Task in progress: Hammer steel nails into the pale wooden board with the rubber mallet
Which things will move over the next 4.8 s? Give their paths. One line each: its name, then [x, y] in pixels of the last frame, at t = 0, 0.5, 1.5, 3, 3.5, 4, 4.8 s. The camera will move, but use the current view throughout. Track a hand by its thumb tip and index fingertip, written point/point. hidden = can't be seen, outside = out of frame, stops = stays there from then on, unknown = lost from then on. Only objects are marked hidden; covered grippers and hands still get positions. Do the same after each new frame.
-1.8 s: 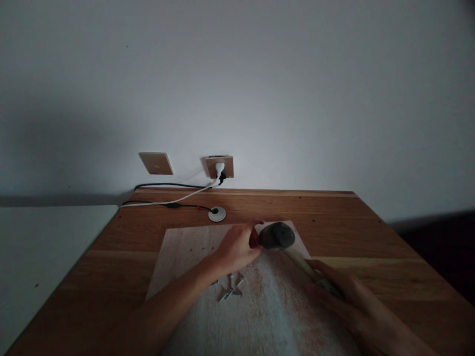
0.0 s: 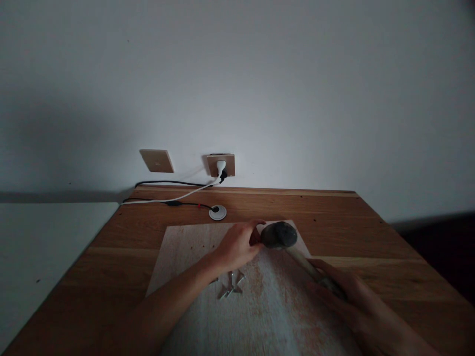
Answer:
black rubber mallet with wooden handle: [294, 253] [294, 253] [293, 253] [299, 246] stops
small steel nail: [240, 278] [240, 278] [240, 278] hidden hidden [243, 239] [247, 241]
left hand: [257, 246]/[267, 226] [256, 246]/[267, 226] [256, 246]/[267, 226] [237, 279]/[249, 271] [247, 259]/[254, 264] [244, 239]/[251, 240] [245, 242]/[248, 244]
right hand: [310, 282]/[298, 263] [310, 282]/[300, 263] [309, 283]/[298, 264] [309, 272]/[299, 257] stops

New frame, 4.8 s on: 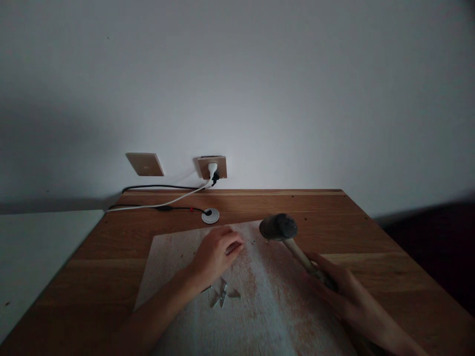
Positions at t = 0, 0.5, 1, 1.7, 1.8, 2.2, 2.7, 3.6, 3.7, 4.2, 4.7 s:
black rubber mallet with wooden handle: [293, 247] [273, 242] [270, 249] [272, 248] [272, 248] [272, 251] [269, 254] stops
left hand: [239, 245]/[242, 248] [238, 247]/[240, 245] [237, 248]/[235, 243] [239, 248]/[238, 242] [238, 248]/[239, 240] [236, 248]/[241, 231] [236, 250]/[242, 228] stops
right hand: [303, 272]/[292, 255] [286, 265]/[276, 256] [280, 272]/[269, 259] [282, 271]/[270, 259] [282, 271]/[271, 260] [284, 278]/[275, 260] [284, 281]/[277, 262] stops

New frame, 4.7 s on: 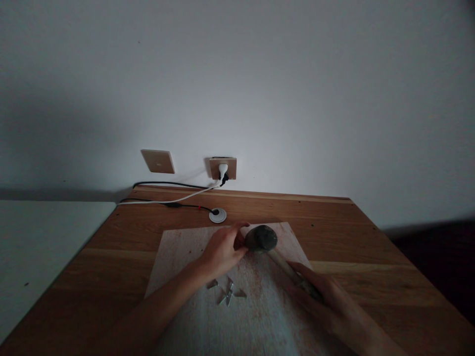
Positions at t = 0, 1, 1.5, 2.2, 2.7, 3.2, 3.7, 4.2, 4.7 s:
black rubber mallet with wooden handle: [276, 257] [277, 256] [276, 257] [285, 248] [283, 250] [280, 250] stops
small steel nail: [231, 284] [231, 284] [231, 284] [231, 284] [230, 270] [230, 257] [229, 245] [232, 244] [234, 241]
left hand: [240, 249]/[251, 228] [243, 248]/[251, 228] [240, 249]/[250, 228] [243, 248]/[248, 235] [235, 294]/[231, 288] [226, 281]/[227, 286] [232, 250]/[235, 247] [231, 248]/[236, 250] [233, 240]/[237, 245]
right hand: [293, 285]/[285, 268] [292, 283]/[284, 266] [291, 285]/[282, 268] [294, 272]/[280, 258] [289, 275]/[278, 271] [288, 276]/[279, 276] [290, 277]/[286, 281] [290, 279]/[281, 273] [290, 279]/[282, 275]

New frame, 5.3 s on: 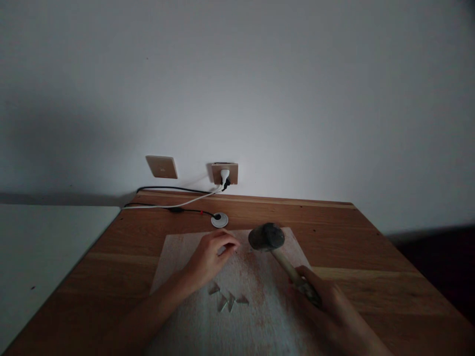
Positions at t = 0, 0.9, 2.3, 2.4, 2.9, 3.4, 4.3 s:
black rubber mallet with wooden handle: [281, 257] [279, 259] [268, 264] [267, 264] [263, 267] stops
left hand: [234, 246]/[240, 250] [238, 252]/[241, 257] [234, 255]/[238, 244] [234, 255]/[237, 249] [230, 256]/[239, 251] stops
right hand: [291, 285]/[286, 288] [290, 285]/[284, 288] [281, 291]/[280, 278] [280, 292]/[279, 278] [277, 295]/[276, 281] stops

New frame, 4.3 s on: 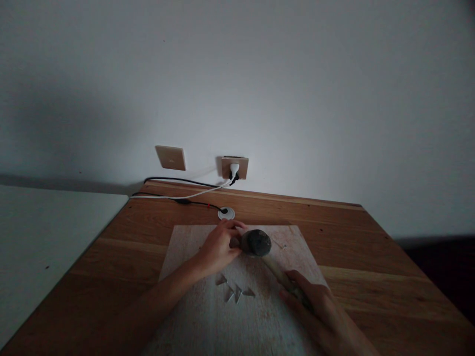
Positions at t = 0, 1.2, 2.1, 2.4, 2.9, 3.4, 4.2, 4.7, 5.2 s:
black rubber mallet with wooden handle: [269, 262] [275, 259] [278, 257] [298, 248] [293, 233] [296, 240] [299, 242] [300, 242] [291, 245]
small steel nail: [220, 281] hidden hidden [229, 240] [230, 242] [233, 243] stops
left hand: [235, 248]/[249, 246] [228, 274]/[228, 280] [224, 247]/[230, 252] [229, 241]/[234, 244] [229, 242]/[229, 245] [231, 242]/[231, 246] [232, 243]/[232, 250] stops
right hand: [285, 290]/[282, 276] [288, 287]/[286, 276] [292, 286]/[288, 274] [306, 272]/[296, 269] [297, 250]/[288, 255] [295, 258]/[288, 262] [297, 260]/[289, 263] [299, 261]/[289, 263] [291, 264]/[285, 268]

